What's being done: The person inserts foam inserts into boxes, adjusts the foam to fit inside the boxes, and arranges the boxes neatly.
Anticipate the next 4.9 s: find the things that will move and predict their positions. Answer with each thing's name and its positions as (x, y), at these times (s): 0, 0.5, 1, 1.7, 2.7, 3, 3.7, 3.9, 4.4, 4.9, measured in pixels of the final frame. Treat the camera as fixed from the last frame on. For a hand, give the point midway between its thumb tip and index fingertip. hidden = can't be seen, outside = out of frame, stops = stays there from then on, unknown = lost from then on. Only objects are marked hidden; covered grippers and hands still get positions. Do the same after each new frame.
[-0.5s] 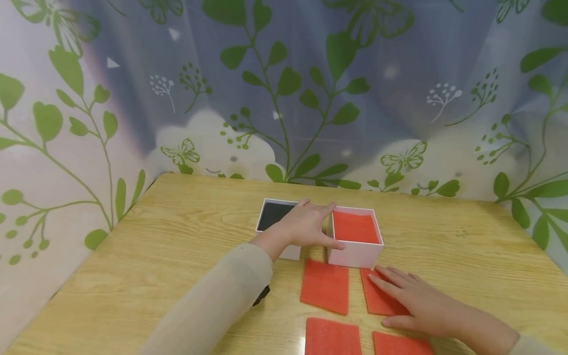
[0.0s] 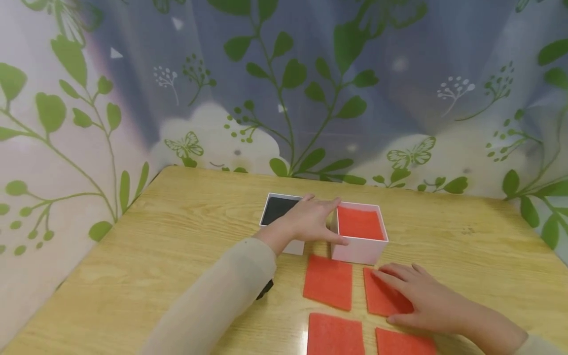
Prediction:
red foam square: (387, 294) (387, 291) (403, 287) (409, 261) (379, 231) (373, 227) (362, 219) stops
right hand: (373, 289) (371, 285) (386, 281) (391, 257) (365, 230) (360, 224) (352, 216) stops

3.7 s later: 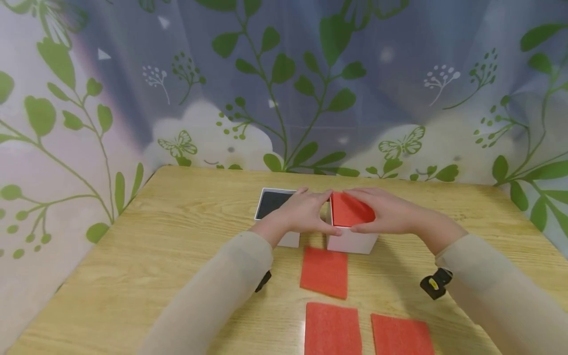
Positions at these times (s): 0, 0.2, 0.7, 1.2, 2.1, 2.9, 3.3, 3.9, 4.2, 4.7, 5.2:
right hand: (344, 208) (343, 208) (344, 209) (345, 210) (357, 222) (352, 223) (339, 225) (332, 222) stops

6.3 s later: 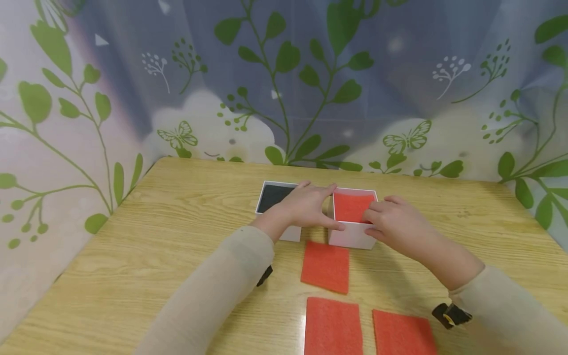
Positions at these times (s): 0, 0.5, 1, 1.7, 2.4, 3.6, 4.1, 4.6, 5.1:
red foam square: (334, 328) (334, 328) (334, 328) (334, 328) (334, 328) (334, 328) (334, 328) (324, 327) (339, 291)
right hand: (363, 228) (359, 218) (360, 219) (365, 225) (368, 227) (324, 298) (311, 326) (305, 321) (323, 286)

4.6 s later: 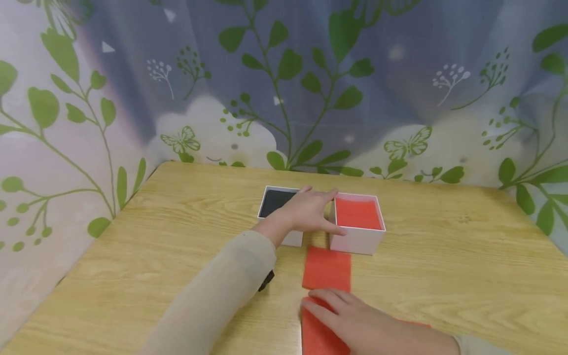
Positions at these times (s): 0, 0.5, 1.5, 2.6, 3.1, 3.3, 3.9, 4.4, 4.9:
red foam square: (326, 331) (341, 296) (372, 229) (361, 210) (357, 210) stops
right hand: (307, 325) (325, 290) (358, 226) (349, 208) (345, 208) (343, 209) (340, 209) (336, 208) (348, 218)

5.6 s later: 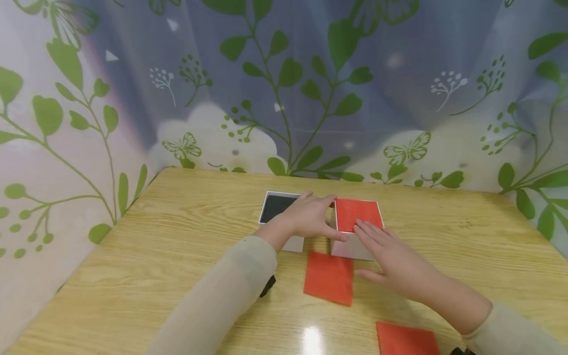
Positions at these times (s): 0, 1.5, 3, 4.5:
right hand: (351, 246) (362, 235) (336, 227) (342, 238)

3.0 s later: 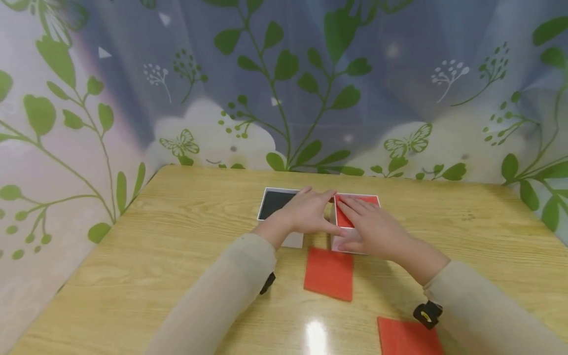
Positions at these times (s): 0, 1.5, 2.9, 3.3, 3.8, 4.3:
right hand: (335, 222) (342, 234) (364, 228) (362, 225) (334, 218) (336, 222)

